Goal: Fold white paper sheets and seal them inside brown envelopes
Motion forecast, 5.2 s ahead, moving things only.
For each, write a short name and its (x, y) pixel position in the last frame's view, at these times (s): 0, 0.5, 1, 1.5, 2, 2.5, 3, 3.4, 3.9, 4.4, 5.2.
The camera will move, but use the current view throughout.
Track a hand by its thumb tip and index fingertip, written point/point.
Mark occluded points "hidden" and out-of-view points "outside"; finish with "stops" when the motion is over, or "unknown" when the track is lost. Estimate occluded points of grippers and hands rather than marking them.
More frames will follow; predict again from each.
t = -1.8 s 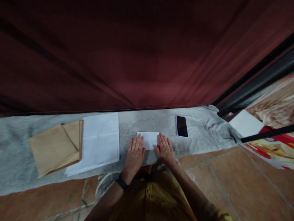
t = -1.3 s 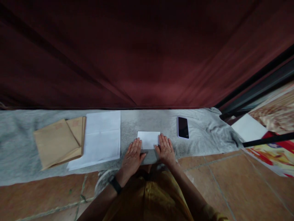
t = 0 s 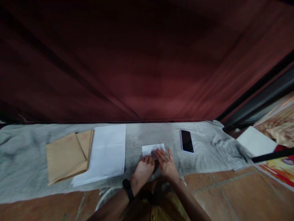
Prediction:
left hand: (148, 164)/(151, 161) (146, 167)/(150, 160) (149, 160)/(152, 152) (152, 158)/(147, 147) (158, 167)/(154, 153) (156, 178)/(155, 160) (155, 180)/(156, 161) (152, 179)/(151, 161) (147, 167)/(148, 160) (150, 163)/(151, 154) (145, 153)/(142, 152)
right hand: (159, 162)/(154, 153) (160, 164)/(153, 158) (153, 159)/(150, 151) (160, 156)/(160, 147) (163, 155)/(163, 146) (162, 157)/(161, 148) (157, 167)/(156, 155) (161, 167)/(162, 155) (166, 160)/(165, 151) (164, 153)/(162, 154) (163, 152)/(161, 154)

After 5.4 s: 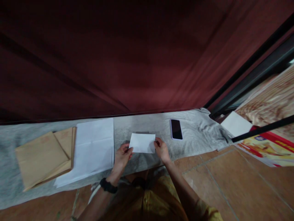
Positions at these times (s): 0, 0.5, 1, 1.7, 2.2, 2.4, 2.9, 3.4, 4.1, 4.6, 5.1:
folded white paper sheet: (142, 143) (143, 145) (143, 145) (145, 145) (144, 145) (144, 146) (143, 146) (143, 145) (148, 138) (147, 145) (146, 146)
left hand: (135, 147)/(131, 146) (136, 151)/(132, 151) (136, 149)/(135, 146) (143, 150)/(136, 139) (144, 150)/(136, 140) (142, 151)/(135, 140) (134, 153)/(131, 145) (134, 149)/(132, 145) (138, 145)/(138, 144) (136, 147)/(134, 140) (134, 146)/(133, 137)
right hand: (155, 142)/(153, 139) (142, 149)/(143, 140) (150, 148)/(152, 138) (152, 149)/(154, 139) (148, 155)/(149, 144) (151, 157)/(152, 145) (153, 157)/(153, 146) (153, 157)/(154, 146) (152, 142)/(145, 141) (156, 143)/(154, 144) (157, 146)/(157, 146)

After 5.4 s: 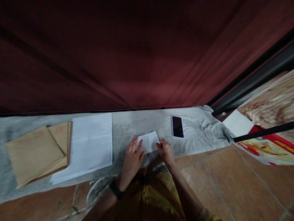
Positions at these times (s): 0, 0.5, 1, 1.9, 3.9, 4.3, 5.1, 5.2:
brown envelope: (34, 155) (34, 155) (34, 155) (34, 155) (4, 162) (88, 148) (109, 153) (109, 154)
left hand: (143, 151)/(143, 141) (147, 161)/(144, 147) (146, 151)/(144, 140) (148, 164)/(148, 150) (16, 172)/(8, 171) (106, 156)/(98, 157) (121, 165)/(115, 164) (122, 167)/(119, 167)
right hand: (158, 144)/(158, 144) (162, 145)/(163, 146) (149, 147)/(148, 138) (153, 147)/(157, 137) (147, 151)/(145, 141) (145, 149)/(144, 140) (128, 155)/(126, 154) (128, 154)/(126, 153)

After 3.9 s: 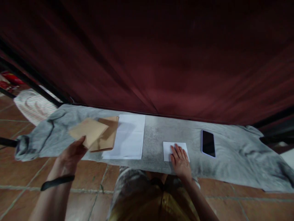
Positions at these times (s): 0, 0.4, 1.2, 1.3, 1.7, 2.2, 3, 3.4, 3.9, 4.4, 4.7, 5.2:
brown envelope: (89, 132) (129, 138) (143, 147) (143, 147) (150, 150) (147, 155) (144, 152) (146, 150) (148, 149) (147, 150) (144, 149) (139, 146)
left hand: (92, 140)/(90, 138) (141, 148)/(136, 147) (151, 160)/(147, 157) (152, 162)/(149, 161) (154, 165)/(155, 147) (150, 167)/(156, 146) (144, 158)/(148, 141) (146, 156)/(154, 142) (146, 154)/(162, 145) (146, 155)/(159, 145) (143, 157)/(152, 141) (139, 153)/(145, 136)
right hand: (172, 156)/(172, 147) (172, 153)/(171, 145) (159, 153)/(156, 152) (159, 152)/(156, 151) (163, 153)/(160, 152) (164, 158)/(162, 157) (173, 152)/(171, 148) (165, 151)/(163, 151) (164, 153)/(162, 150) (162, 151)/(160, 148) (160, 150)/(159, 148) (175, 150)/(173, 144)

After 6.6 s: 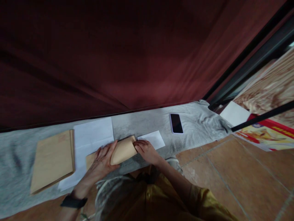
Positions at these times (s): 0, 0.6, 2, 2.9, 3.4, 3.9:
folded white paper sheet: (152, 141) (151, 142) (147, 143) (141, 145) (144, 144) (146, 143)
brown envelope: (113, 154) (113, 154) (113, 154) (117, 154) (120, 152) (127, 149)
left hand: (116, 163)/(116, 141) (116, 162)/(116, 141) (117, 162)/(117, 142) (120, 163)/(122, 142) (123, 163)/(124, 140) (127, 160)/(127, 139)
right hand: (136, 148)/(131, 146) (145, 143)/(143, 135) (155, 141)/(155, 143) (141, 143)/(140, 147) (144, 139)/(143, 145) (143, 140)/(141, 146)

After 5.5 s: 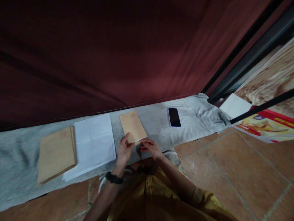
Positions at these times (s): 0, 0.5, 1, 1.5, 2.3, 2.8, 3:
left hand: (134, 143)/(129, 134) (132, 145)/(129, 136) (129, 145)/(129, 138) (135, 146)/(135, 142) (140, 152)/(141, 144) (139, 154)/(137, 144) (138, 155)/(135, 145)
right hand: (141, 141)/(140, 143) (148, 138)/(143, 135) (144, 143)/(139, 139) (142, 143)/(138, 142) (142, 142)/(138, 140) (144, 148)/(139, 140) (146, 147)/(142, 139)

